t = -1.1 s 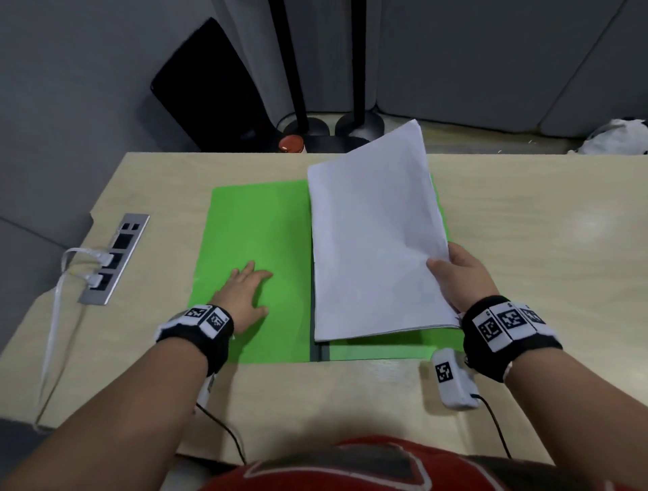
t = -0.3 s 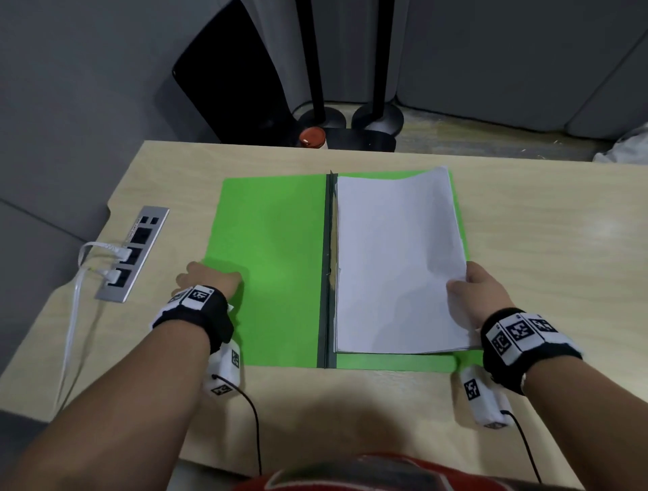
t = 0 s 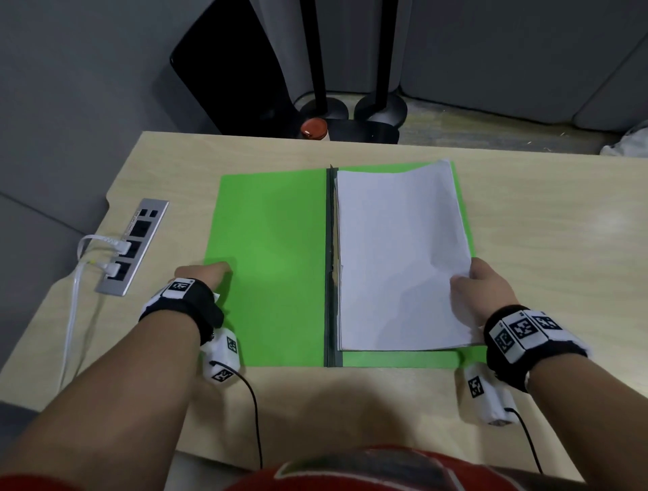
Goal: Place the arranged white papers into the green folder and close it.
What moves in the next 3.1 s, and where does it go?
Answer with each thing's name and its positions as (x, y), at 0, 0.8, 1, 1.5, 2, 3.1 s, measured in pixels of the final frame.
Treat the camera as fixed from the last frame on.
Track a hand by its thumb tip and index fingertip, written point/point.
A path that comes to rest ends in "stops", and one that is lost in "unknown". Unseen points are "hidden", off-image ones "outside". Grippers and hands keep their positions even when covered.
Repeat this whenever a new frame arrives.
green folder: (330, 264) (330, 252) (333, 250) (410, 254) (398, 248) (288, 238)
left hand: (234, 270)/(207, 280) (257, 193)/(231, 183) (339, 199)/(293, 151) (409, 276)/(380, 250) (353, 289)/(331, 277) (205, 267)/(197, 253)
right hand: (458, 280)/(456, 276) (465, 283)/(476, 275) (473, 283)/(470, 294) (525, 281)/(500, 297) (455, 314)/(482, 280) (288, 285)/(322, 255)

